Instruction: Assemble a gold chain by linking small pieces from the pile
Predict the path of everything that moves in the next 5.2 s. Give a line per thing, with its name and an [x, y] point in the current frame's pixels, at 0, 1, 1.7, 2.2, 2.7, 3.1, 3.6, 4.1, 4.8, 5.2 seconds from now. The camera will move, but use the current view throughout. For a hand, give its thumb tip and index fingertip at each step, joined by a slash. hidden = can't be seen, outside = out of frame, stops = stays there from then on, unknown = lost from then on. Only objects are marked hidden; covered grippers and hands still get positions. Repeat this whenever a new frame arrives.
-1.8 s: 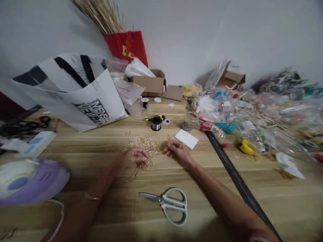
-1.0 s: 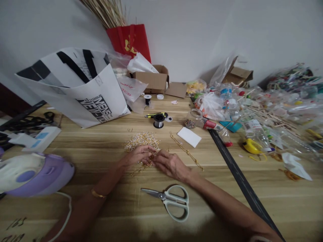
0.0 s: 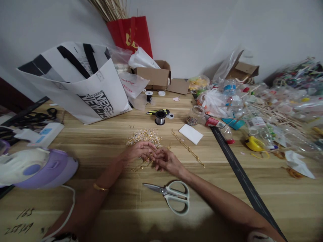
gold chain with beads: [146, 164] [150, 161] [151, 163] [150, 165] [149, 169] [149, 164] [150, 171] [152, 170] [153, 160] [151, 161]
left hand: [154, 151]/[156, 150] [151, 157]/[152, 153] [150, 161]/[153, 158] [148, 158]/[151, 157] [146, 155]/[149, 156] [143, 154]/[149, 155] [145, 162]/[145, 165] [146, 163]/[144, 167] [142, 149]/[140, 152] [137, 153]/[136, 154]
right hand: [154, 161]/[157, 156] [166, 163]/[160, 158] [158, 179]/[158, 186] [162, 207]/[154, 198] [155, 169]/[149, 167] [156, 170]/[153, 171] [163, 176]/[163, 178] [163, 175]/[165, 173] [164, 169]/[166, 169] [167, 167]/[168, 166]

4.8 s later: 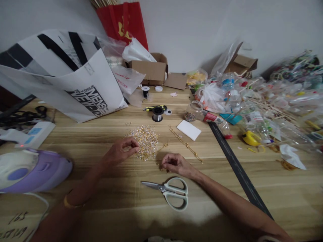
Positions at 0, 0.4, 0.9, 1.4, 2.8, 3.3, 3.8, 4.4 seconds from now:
gold chain with beads: [150, 159] [148, 160] [147, 168] [145, 164] [147, 170] [147, 170] [140, 173] [142, 170]
left hand: [138, 148]/[137, 150] [133, 152]/[132, 153] [128, 173]/[131, 174] [128, 174]/[130, 175] [135, 168]/[132, 171] [129, 175]/[128, 179] [127, 178]/[127, 183] [115, 177]/[119, 173]
right hand: [162, 167]/[164, 167] [165, 165]/[166, 164] [168, 166]/[165, 168] [161, 150]/[160, 151] [164, 159]/[162, 160] [170, 165]/[167, 165] [159, 168]/[155, 169] [169, 155]/[168, 153]

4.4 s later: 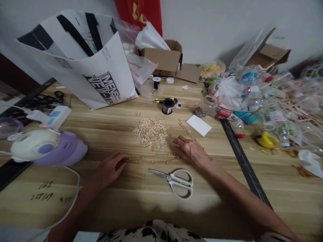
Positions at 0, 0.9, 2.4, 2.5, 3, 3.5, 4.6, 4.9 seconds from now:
gold chain with beads: [150, 159] [153, 158] [161, 157] [161, 157] [158, 156] [156, 157] [158, 155] [172, 150]
left hand: [126, 162]/[129, 159] [127, 158]/[125, 159] [151, 161]/[148, 166] [150, 162]/[149, 166] [140, 161]/[144, 163] [138, 160]/[140, 163] [139, 158]/[137, 161] [171, 160]/[168, 163]
right hand: [177, 147]/[176, 146] [181, 158]/[178, 156] [184, 157]/[184, 159] [183, 158]/[182, 159] [179, 160]/[179, 162] [178, 158]/[171, 156] [183, 151]/[182, 150] [185, 147]/[186, 148]

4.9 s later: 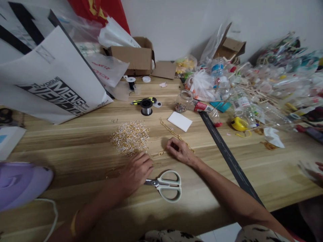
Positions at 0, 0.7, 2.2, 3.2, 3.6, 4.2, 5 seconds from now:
gold chain with beads: [154, 155] [158, 155] [156, 155] [147, 166] [147, 166] [147, 166] [156, 157]
left hand: [154, 166]/[152, 170] [156, 163]/[155, 166] [156, 162]/[155, 167] [155, 153]/[153, 153] [153, 151]/[152, 154] [155, 153]/[155, 156] [157, 158]/[157, 159]
right hand: [168, 148]/[169, 149] [168, 146]/[169, 148] [161, 123]/[160, 123] [156, 153]/[156, 152] [156, 153]/[155, 153] [155, 157]/[150, 151] [161, 145]/[161, 147]

